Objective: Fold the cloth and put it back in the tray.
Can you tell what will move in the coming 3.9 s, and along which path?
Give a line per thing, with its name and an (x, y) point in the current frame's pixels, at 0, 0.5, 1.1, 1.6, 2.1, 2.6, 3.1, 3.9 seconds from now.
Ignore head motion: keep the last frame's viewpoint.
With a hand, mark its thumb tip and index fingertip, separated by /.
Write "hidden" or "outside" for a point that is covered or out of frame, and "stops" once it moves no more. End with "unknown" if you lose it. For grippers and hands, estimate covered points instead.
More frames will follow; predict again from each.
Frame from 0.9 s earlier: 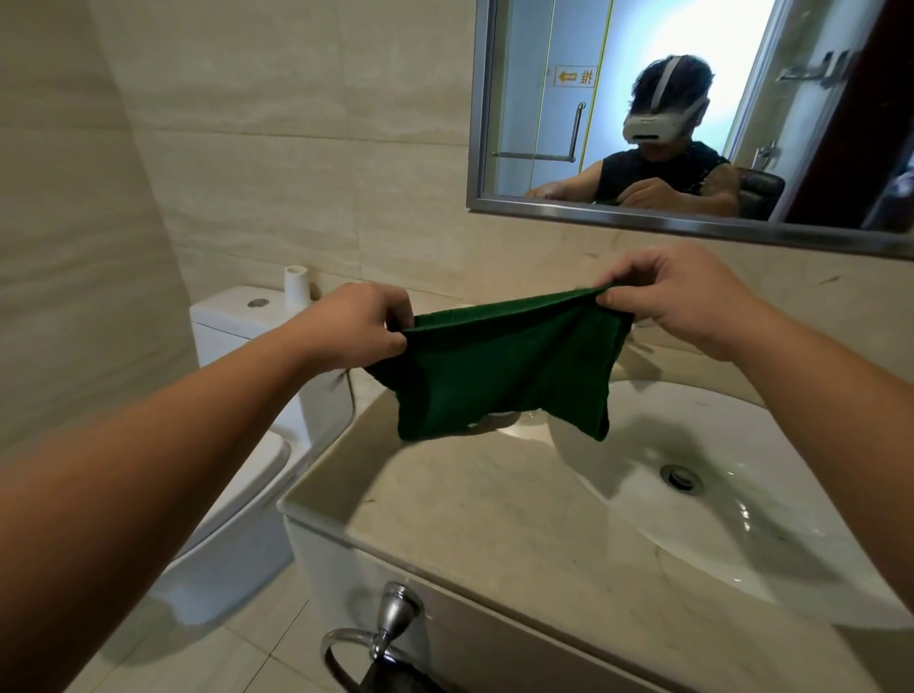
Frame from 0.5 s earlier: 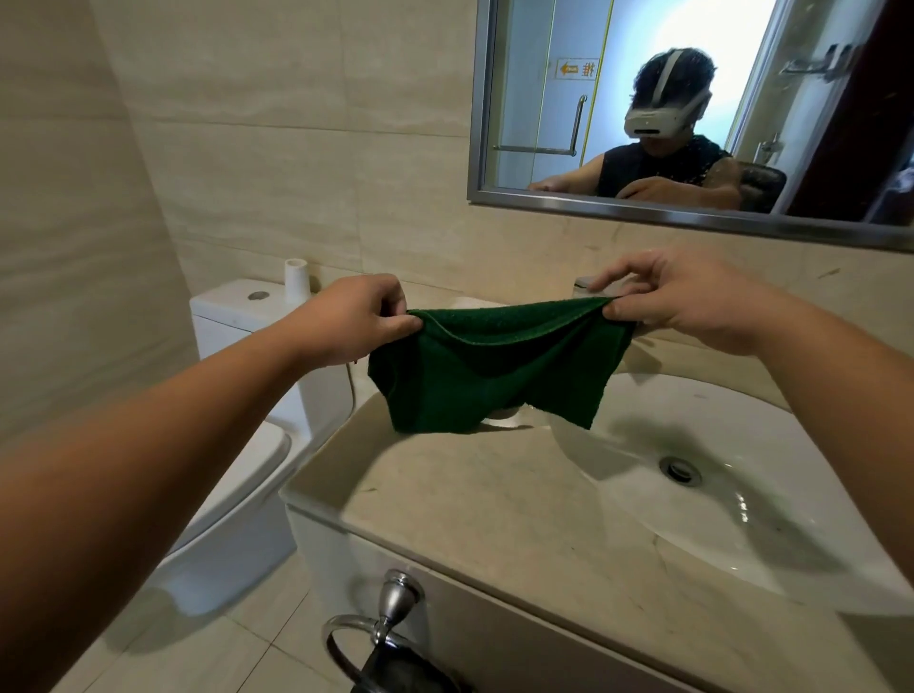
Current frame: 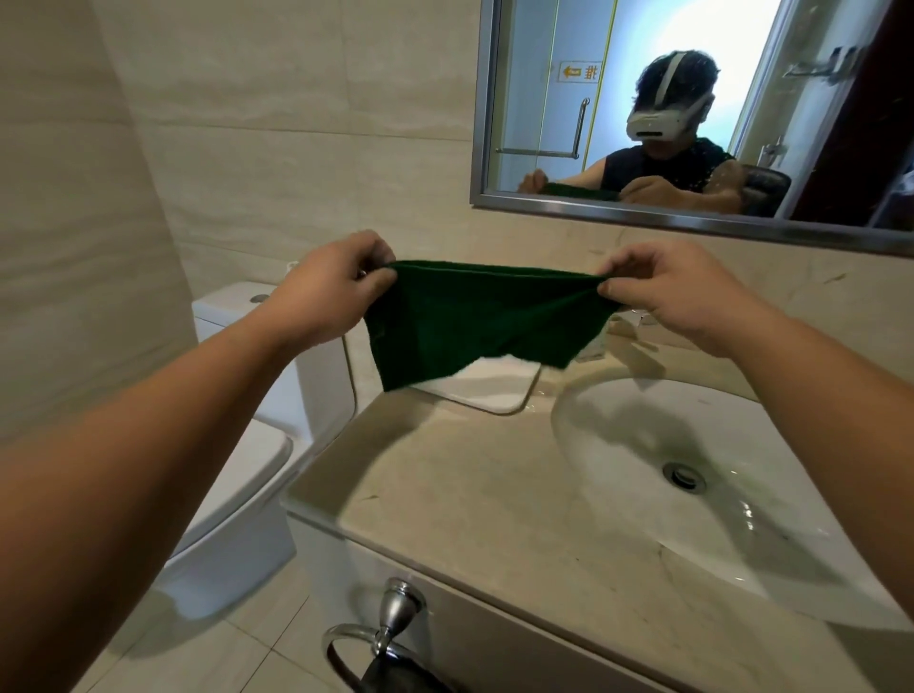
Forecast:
green cloth: (486, 314) (477, 466) (477, 444) (477, 442) (497, 422) (494, 366) (477, 358) (479, 370)
left hand: (393, 277)/(394, 281) (363, 476)/(369, 468) (419, 424)/(395, 412) (410, 407)/(397, 407) (451, 368)/(449, 379) (482, 341)/(492, 330) (460, 328)/(458, 323) (471, 360)/(460, 329)
right hand: (603, 300)/(594, 290) (611, 483)/(592, 477) (564, 433)/(563, 446) (576, 433)/(569, 435) (539, 356)/(542, 350) (533, 336)/(533, 351) (496, 332)/(509, 348) (496, 376)/(491, 356)

